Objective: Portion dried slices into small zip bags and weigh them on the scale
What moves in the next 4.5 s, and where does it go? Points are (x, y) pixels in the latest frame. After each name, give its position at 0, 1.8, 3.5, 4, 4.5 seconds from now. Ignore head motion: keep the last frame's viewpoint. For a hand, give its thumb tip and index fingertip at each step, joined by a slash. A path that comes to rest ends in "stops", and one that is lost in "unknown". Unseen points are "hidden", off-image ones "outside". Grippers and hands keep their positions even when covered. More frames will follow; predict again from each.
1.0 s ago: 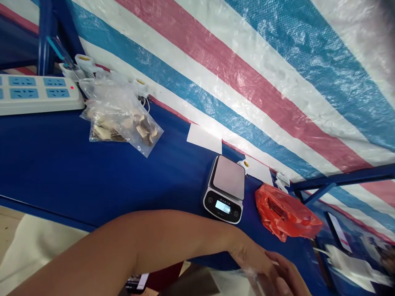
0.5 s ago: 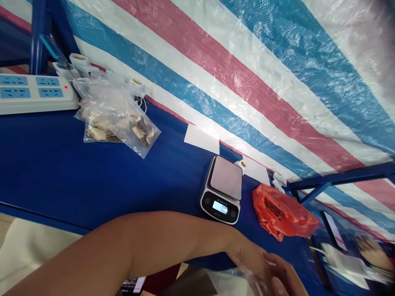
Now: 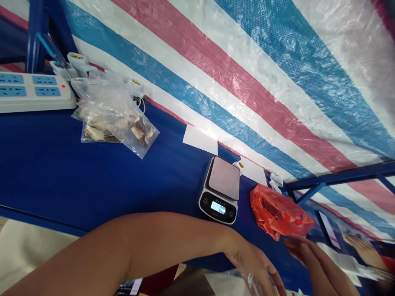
red plastic bag: (280, 214) (281, 222) hidden hidden (279, 220)

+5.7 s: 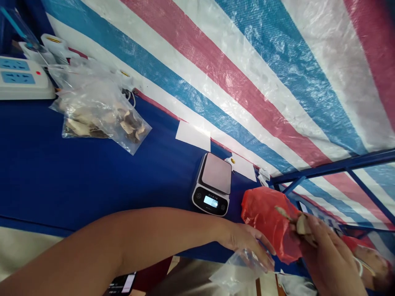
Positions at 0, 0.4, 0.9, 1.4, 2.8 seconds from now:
red plastic bag: (269, 219) (269, 219) (277, 225) (272, 214) (261, 205)
handful of dried slices: hidden (276, 248) (308, 244) (274, 209) (279, 212)

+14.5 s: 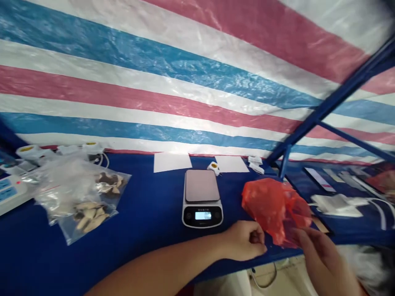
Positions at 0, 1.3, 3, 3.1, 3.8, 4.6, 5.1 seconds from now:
red plastic bag: hidden (263, 223) hidden (259, 250) stops
bunch of clear zip bags: hidden (64, 188) outside (294, 264) (277, 237) (286, 234) (298, 233)
left hand: (267, 254)/(261, 244) (60, 231)/(21, 218) (327, 237)/(296, 213) (314, 221)/(290, 206) (320, 213)/(302, 206) (303, 230)/(284, 227) (333, 214)/(309, 214)

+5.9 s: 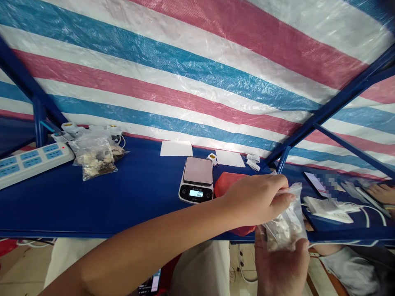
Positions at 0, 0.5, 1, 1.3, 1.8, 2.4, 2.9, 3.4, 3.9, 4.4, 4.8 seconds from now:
red plastic bag: (233, 197) (247, 204) (246, 205) (243, 209) (240, 214) (237, 208) (237, 208) (243, 210) (245, 197) (244, 193) (244, 193)
bunch of clear zip bags: (284, 220) (300, 220) (308, 232) (294, 234) (260, 201) (251, 194) (251, 194) (262, 189) (281, 191) (293, 218) (189, 196)
left hand: (299, 201)/(283, 200) (242, 226)/(245, 219) (245, 202)/(234, 208) (245, 194)/(241, 199) (240, 206)/(232, 205) (234, 195)/(227, 197) (233, 191)/(229, 195) (238, 199)/(236, 192) (246, 228)/(249, 213) (222, 202)/(227, 208) (164, 196)/(171, 180)
right hand: (299, 229)/(286, 211) (305, 232)/(323, 231) (298, 238)/(368, 249) (276, 240)/(326, 237) (261, 210)/(253, 195) (246, 194)/(255, 203) (255, 185)/(253, 184) (275, 180)/(276, 184) (290, 180)/(293, 183) (319, 208)/(315, 207) (203, 180)/(206, 184)

